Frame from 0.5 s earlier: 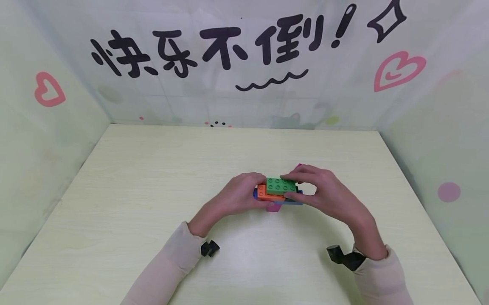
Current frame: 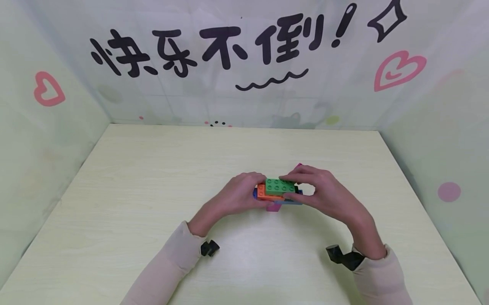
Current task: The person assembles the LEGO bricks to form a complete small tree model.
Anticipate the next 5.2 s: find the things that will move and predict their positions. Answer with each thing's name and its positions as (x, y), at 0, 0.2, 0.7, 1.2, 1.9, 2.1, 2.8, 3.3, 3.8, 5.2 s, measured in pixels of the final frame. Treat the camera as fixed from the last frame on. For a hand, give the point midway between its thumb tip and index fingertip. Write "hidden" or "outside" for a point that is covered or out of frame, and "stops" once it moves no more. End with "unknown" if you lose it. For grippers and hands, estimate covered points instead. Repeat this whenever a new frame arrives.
small magenta LEGO brick: (300, 165) (300, 165) (300, 165) (300, 165) (300, 165) (300, 165) (300, 165) (300, 165) (297, 169) (280, 183)
right hand: (286, 193) (285, 195) (285, 195) (286, 195) (286, 194) (285, 194) (305, 168) (306, 171) (305, 174) (291, 189)

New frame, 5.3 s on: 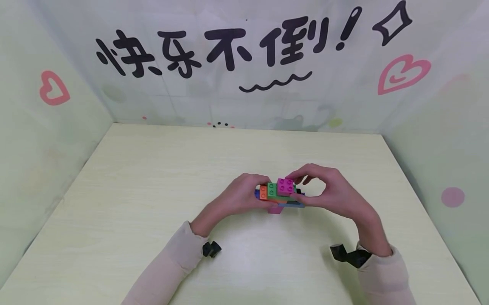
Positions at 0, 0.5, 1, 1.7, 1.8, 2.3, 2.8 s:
green LEGO brick: (280, 192) (278, 193) (278, 191) (277, 190) (280, 191) (281, 194) (277, 167)
small magenta LEGO brick: (286, 186) (284, 186) (285, 185) (284, 185) (284, 186) (284, 186) (278, 158)
multicolored LEGO tree model: (277, 202) (277, 202) (278, 202) (277, 202) (277, 202) (277, 201) (276, 183)
left hand: (274, 202) (274, 201) (282, 192) (278, 192) (279, 192) (259, 199) (256, 183)
right hand: (293, 192) (291, 192) (292, 192) (290, 193) (291, 194) (300, 204) (299, 190)

